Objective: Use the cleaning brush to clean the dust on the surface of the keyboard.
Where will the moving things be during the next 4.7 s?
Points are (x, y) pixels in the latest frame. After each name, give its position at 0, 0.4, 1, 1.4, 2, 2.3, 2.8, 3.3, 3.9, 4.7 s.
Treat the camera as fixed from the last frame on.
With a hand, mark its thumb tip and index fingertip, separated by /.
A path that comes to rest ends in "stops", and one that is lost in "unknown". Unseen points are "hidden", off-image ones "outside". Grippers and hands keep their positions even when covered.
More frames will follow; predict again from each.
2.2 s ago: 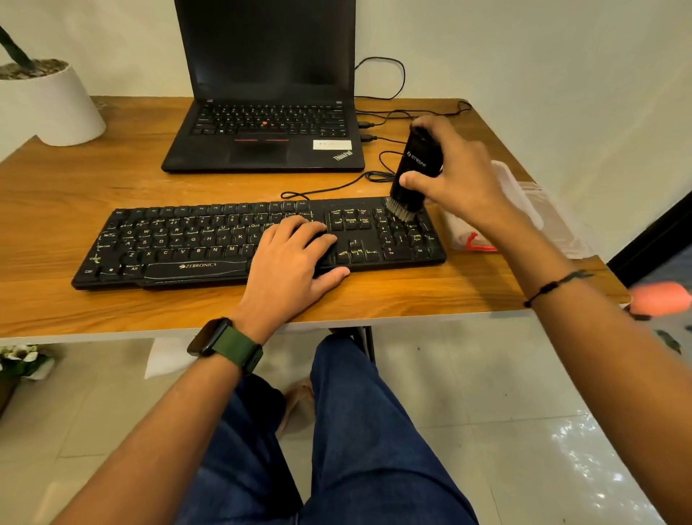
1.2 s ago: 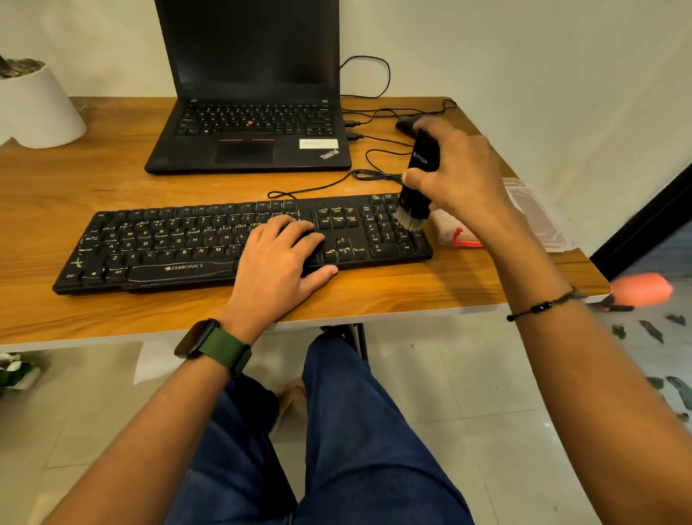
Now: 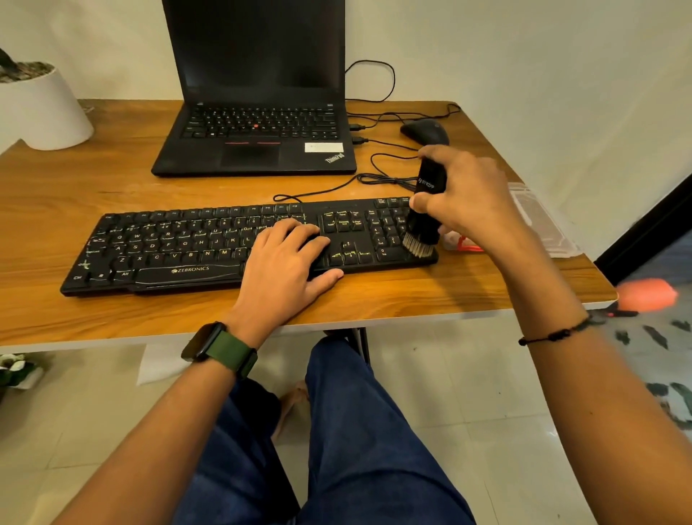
black cleaning brush: (427, 206) (417, 179) (428, 196) (424, 186) (416, 178) (424, 192) (422, 195) (379, 173) (347, 176) (354, 167)
right hand: (410, 193)/(418, 142) (402, 177)/(418, 125) (413, 186)/(430, 135) (409, 182)/(421, 131) (399, 176)/(413, 127) (407, 185)/(423, 135) (404, 185)/(416, 140) (372, 176)/(370, 119) (343, 176)/(326, 143) (351, 167)/(331, 137)

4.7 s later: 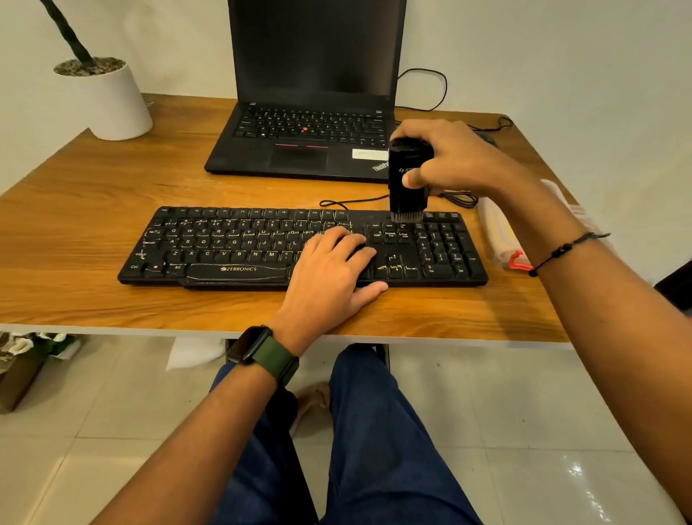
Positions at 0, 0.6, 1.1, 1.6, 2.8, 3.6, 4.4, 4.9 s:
black cleaning brush: (409, 180) (414, 190) (419, 194) (405, 196) (427, 225) (399, 225) (355, 181) (362, 200)
left hand: (384, 278)/(367, 249) (384, 279)/(366, 249) (385, 279)/(367, 249) (383, 279)/(366, 249) (384, 278)/(365, 250) (381, 280)/(360, 252) (336, 274)/(299, 227) (325, 276)/(291, 236)
right hand: (406, 179)/(389, 147) (410, 189)/(389, 156) (415, 193)/(393, 162) (401, 195)/(383, 162) (425, 225)/(406, 193) (400, 224)/(381, 190) (344, 173)/(360, 137) (346, 200)/(343, 146)

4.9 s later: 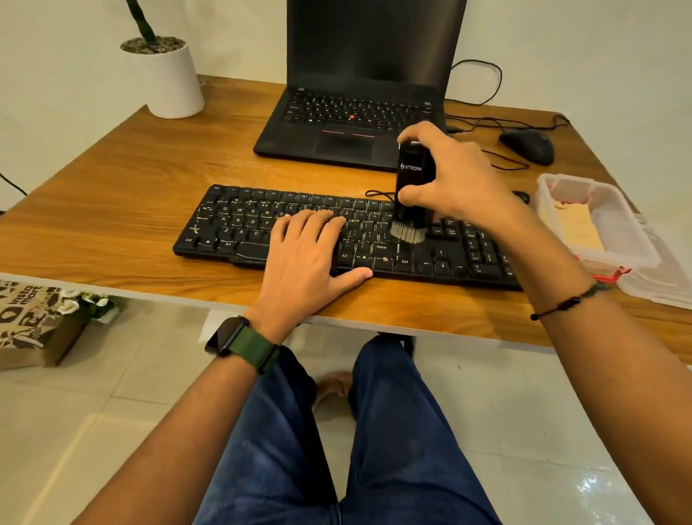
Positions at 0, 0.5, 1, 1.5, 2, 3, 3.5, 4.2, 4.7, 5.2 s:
black cleaning brush: (414, 192) (416, 178) (418, 193) (422, 199) (419, 200) (371, 223) (382, 211) (372, 208) (348, 209) (293, 217)
left hand: (371, 265)/(336, 222) (370, 265)/(336, 226) (370, 265)/(335, 226) (370, 266)/(334, 228) (369, 264)/(333, 226) (367, 265)/(329, 225) (367, 263)/(325, 213) (365, 265)/(304, 175) (320, 259)/(277, 211) (209, 231)/(205, 209)
right hand: (398, 191)/(400, 135) (397, 176)/(411, 118) (398, 194)/(410, 131) (402, 199)/(418, 136) (399, 204)/(410, 136) (365, 236)/(339, 174) (376, 216)/(345, 158) (364, 218)/(342, 154) (344, 219)/(313, 158) (289, 233)/(263, 171)

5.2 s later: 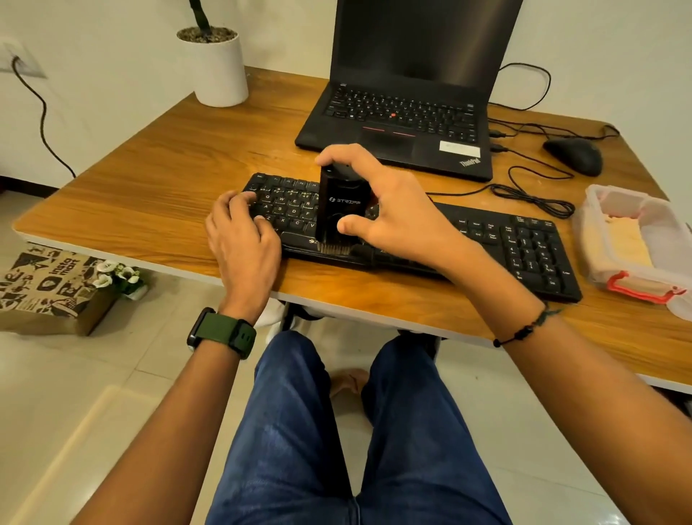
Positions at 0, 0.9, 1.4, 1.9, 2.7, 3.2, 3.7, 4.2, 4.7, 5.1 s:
black cleaning brush: (343, 209) (313, 222) (322, 223) (324, 207) (249, 179) (267, 184) (247, 160) (240, 158) (254, 140) (237, 165)
left hand: (255, 217)/(251, 195) (243, 233)/(247, 199) (242, 233)/(245, 198) (238, 234)/(239, 196) (238, 240)/(237, 198) (235, 242)/(224, 197) (233, 239)/(220, 194) (230, 236)/(218, 194) stops
right hand: (336, 224)/(318, 161) (316, 238)/(287, 176) (321, 241)/(294, 178) (322, 221)/(303, 160) (243, 193)/(227, 126) (263, 195)/(237, 133) (242, 177)/(220, 113) (235, 172)/(212, 111) (253, 154)/(228, 98) (239, 173)/(210, 118)

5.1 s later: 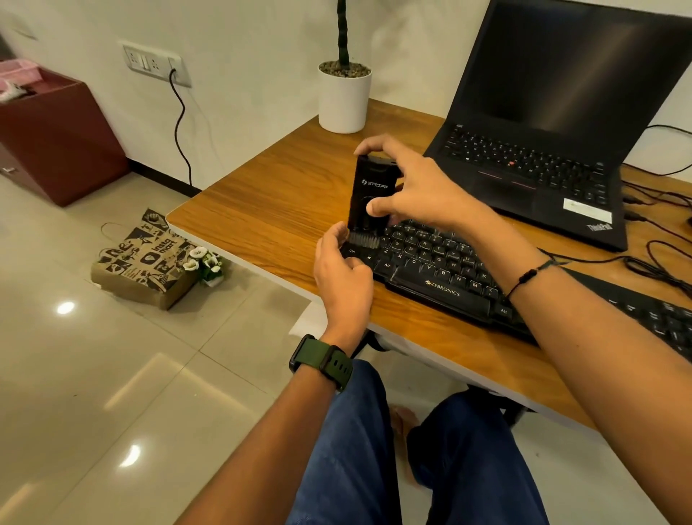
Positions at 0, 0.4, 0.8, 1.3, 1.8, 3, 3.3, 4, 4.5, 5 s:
black cleaning brush: (372, 200) (382, 169) (384, 178) (387, 186) (390, 180) (413, 182) (381, 211) (408, 214) (417, 205) (427, 188)
right hand: (372, 208)/(359, 155) (379, 182)/(366, 131) (382, 190)/(367, 139) (383, 196)/(369, 142) (390, 188)/(371, 139) (409, 193)/(402, 138) (379, 219)/(375, 163) (407, 226)/(397, 169) (412, 217)/(405, 159) (420, 199)/(416, 145)

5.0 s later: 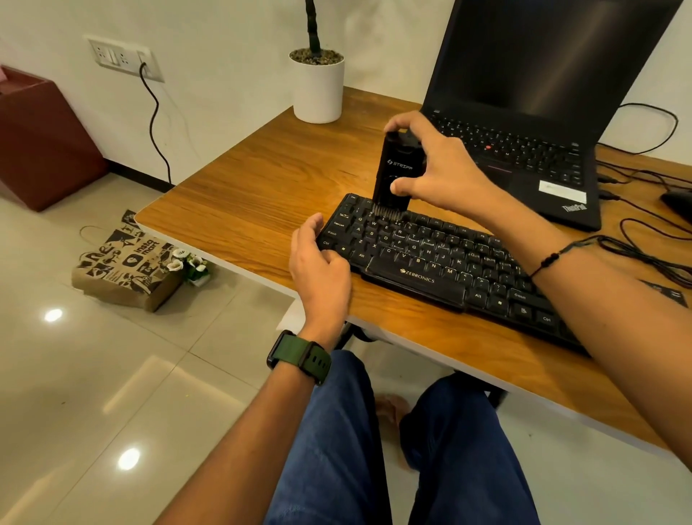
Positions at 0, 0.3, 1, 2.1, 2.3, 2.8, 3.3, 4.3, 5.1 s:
black cleaning brush: (398, 175) (387, 190) (432, 172) (430, 213) (439, 202) (438, 213) (453, 192) (447, 222) (383, 173)
left hand: (322, 254)/(318, 211) (363, 242)/(348, 206) (408, 253)/(365, 214) (369, 258)/(370, 227) (368, 257)/(369, 228) (373, 256)/(374, 228) (376, 254)/(377, 232) (389, 251)/(388, 228) (389, 248)/(363, 200)
right hand: (391, 187)/(385, 131) (385, 199)/(374, 143) (427, 184)/(421, 128) (426, 224)/(419, 164) (437, 211)/(430, 155) (434, 223)/(427, 162) (444, 204)/(443, 146) (443, 235)/(438, 174) (377, 190)/(370, 131)

